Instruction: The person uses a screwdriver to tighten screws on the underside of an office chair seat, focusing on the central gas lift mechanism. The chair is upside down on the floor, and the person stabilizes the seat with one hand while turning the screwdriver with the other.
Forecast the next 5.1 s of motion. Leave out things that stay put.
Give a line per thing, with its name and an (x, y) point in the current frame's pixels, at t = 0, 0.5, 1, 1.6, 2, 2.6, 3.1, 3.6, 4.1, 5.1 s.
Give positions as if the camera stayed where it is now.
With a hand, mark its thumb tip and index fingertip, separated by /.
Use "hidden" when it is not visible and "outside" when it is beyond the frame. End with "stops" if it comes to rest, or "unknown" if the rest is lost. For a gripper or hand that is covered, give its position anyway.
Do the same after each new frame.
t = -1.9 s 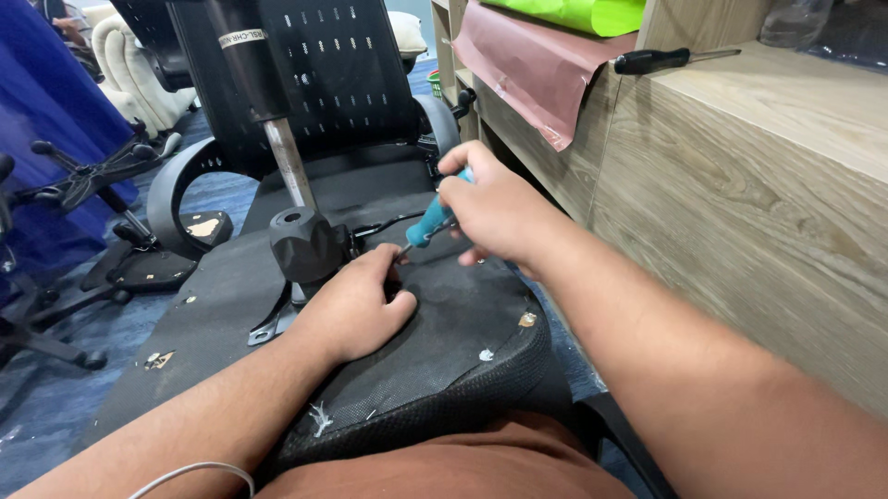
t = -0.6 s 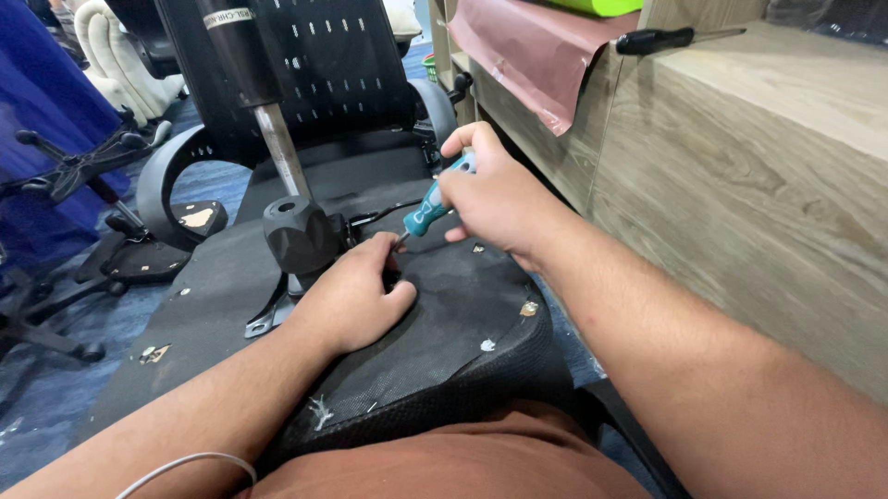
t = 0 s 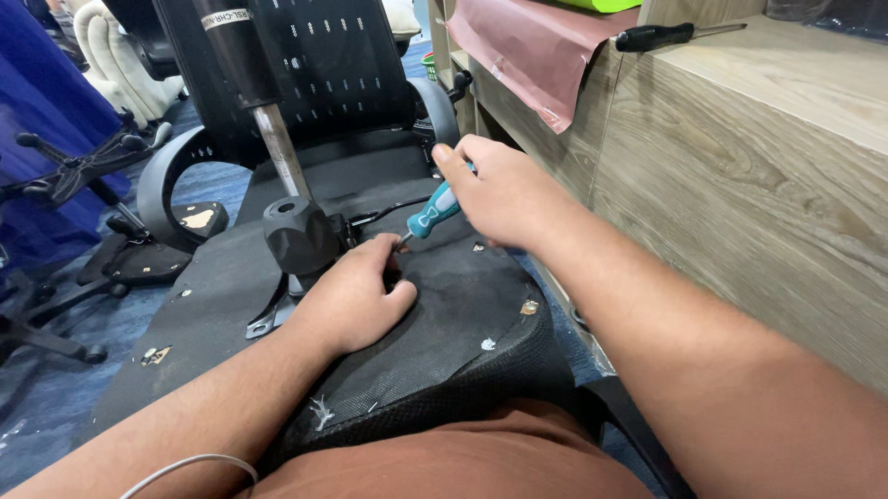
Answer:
teal-handled screwdriver: (431, 213) (428, 212) (424, 199) (432, 205) (427, 204) (429, 203) (429, 199) (428, 202) (425, 196) (426, 195)
right hand: (452, 173)/(464, 187) (436, 176)/(444, 166) (433, 169)/(427, 136) (441, 150)/(459, 168) (426, 148)/(448, 157) (436, 161)/(448, 162) (438, 166)/(434, 148) (429, 172)/(430, 149) (429, 161)/(431, 136) (424, 160)/(431, 138)

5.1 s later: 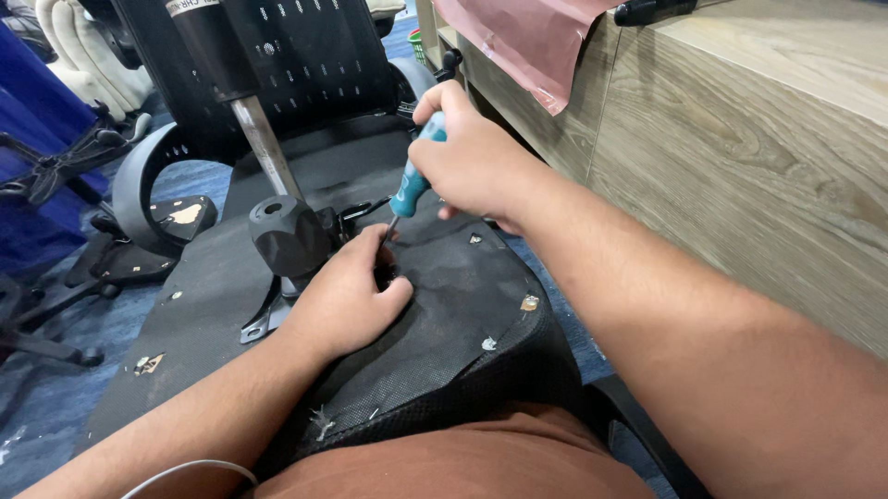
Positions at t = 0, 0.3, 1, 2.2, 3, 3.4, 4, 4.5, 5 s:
right hand: (408, 149)/(414, 125) (416, 158)/(425, 138) (397, 138)/(430, 145) (410, 132)/(433, 140) (415, 140)/(436, 140) (415, 141)/(440, 147) (418, 158)/(417, 131) (421, 151)/(424, 135) (414, 144)/(445, 143)

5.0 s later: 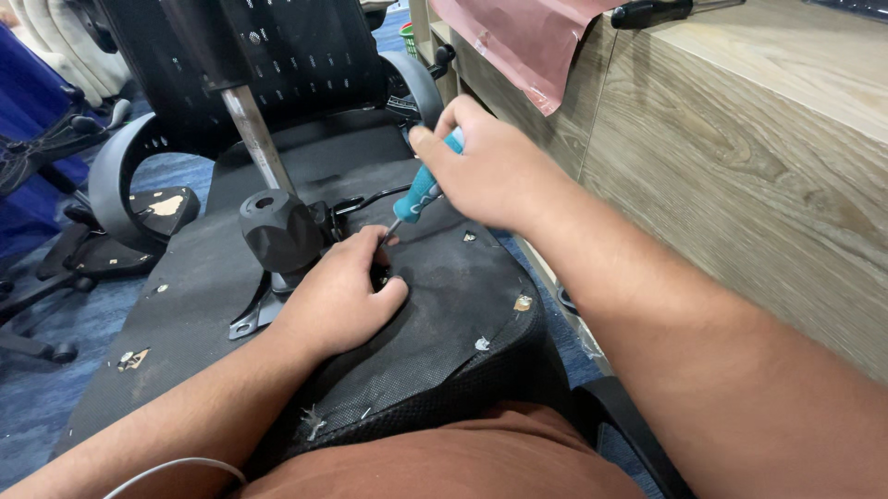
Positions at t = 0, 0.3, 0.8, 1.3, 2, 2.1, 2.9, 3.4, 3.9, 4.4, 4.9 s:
right hand: (413, 140)/(444, 140) (416, 163)/(423, 141) (413, 141)/(433, 143) (426, 143)/(433, 144) (425, 156)/(441, 148) (426, 129)/(442, 146) (419, 132)/(436, 147) (431, 174)/(442, 135) (405, 155)/(410, 127) (412, 144)/(435, 151) (407, 131)/(429, 151)

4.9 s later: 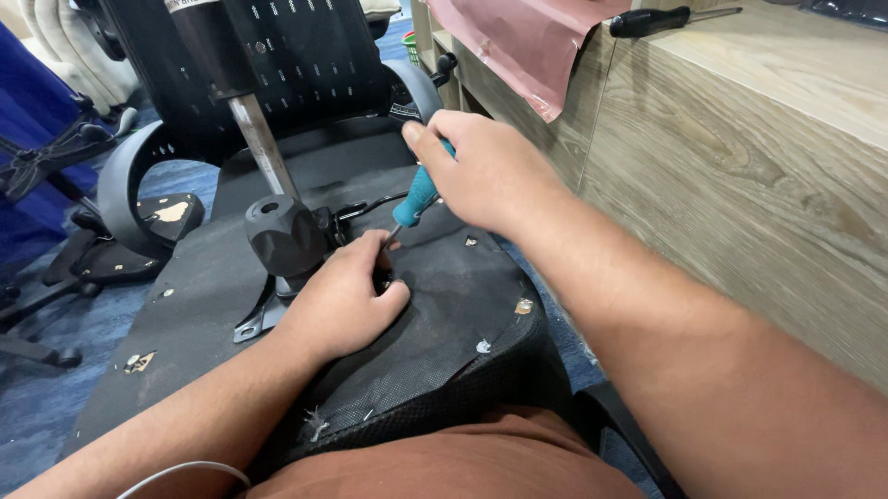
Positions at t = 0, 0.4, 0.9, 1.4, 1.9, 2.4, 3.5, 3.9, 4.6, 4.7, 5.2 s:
right hand: (410, 135)/(431, 155) (414, 141)/(432, 148) (425, 181)/(422, 146) (414, 166)/(418, 129) (409, 169)/(426, 128) (422, 163)/(448, 156) (413, 177)/(418, 120) (409, 178)/(414, 123) (422, 186)/(415, 124) (419, 173)/(417, 122) (413, 158)/(425, 115)

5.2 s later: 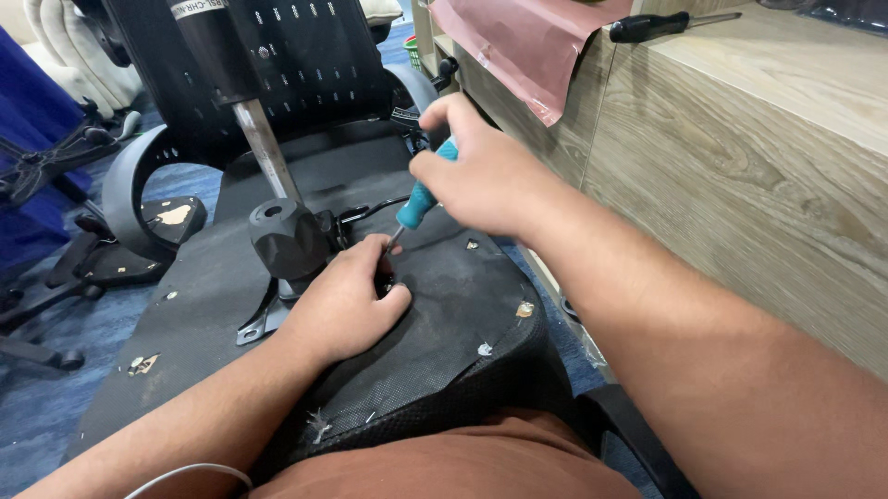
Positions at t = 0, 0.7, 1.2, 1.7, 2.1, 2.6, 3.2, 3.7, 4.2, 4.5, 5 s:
teal-handled screwdriver: (420, 200) (414, 198) (416, 201) (418, 200) (418, 203) (347, 175) (235, 165) (157, 181) (169, 214) (175, 216) (159, 223)
left hand: (401, 288)/(391, 253) (400, 289)/(389, 252) (401, 289)/(389, 250) (402, 291)/(391, 251) (401, 290)/(391, 251) (374, 240)/(374, 216) (255, 203)/(245, 178) (197, 194)/(166, 185) (188, 214)/(172, 225) (192, 217)/(197, 225) (195, 214)/(52, 177)
right hand: (416, 162)/(429, 120) (418, 188)/(394, 120) (421, 183)/(393, 131) (421, 187)/(414, 138) (409, 151)/(421, 155) (340, 172)/(309, 129) (322, 223)/(340, 158) (341, 277)/(347, 251) (346, 285)/(346, 275) stops

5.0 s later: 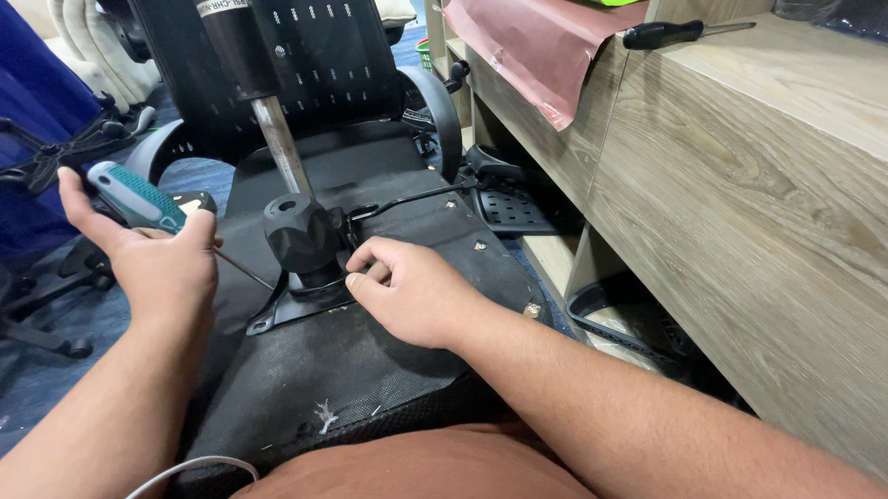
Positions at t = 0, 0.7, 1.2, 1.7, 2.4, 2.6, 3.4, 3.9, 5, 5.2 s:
teal-handled screwdriver: (166, 216) (164, 264) (158, 279) (162, 282) (158, 281) (159, 276) (158, 281) (160, 281) (161, 267) (164, 261)
left hand: (203, 208)/(63, 168) (110, 233)/(63, 246) (16, 243)/(70, 249) (78, 240)/(89, 259) (74, 218)/(98, 243) (76, 226)/(91, 243) (38, 225)/(83, 245) (54, 247)/(82, 248) (81, 228)/(98, 247) (85, 231)/(109, 253)

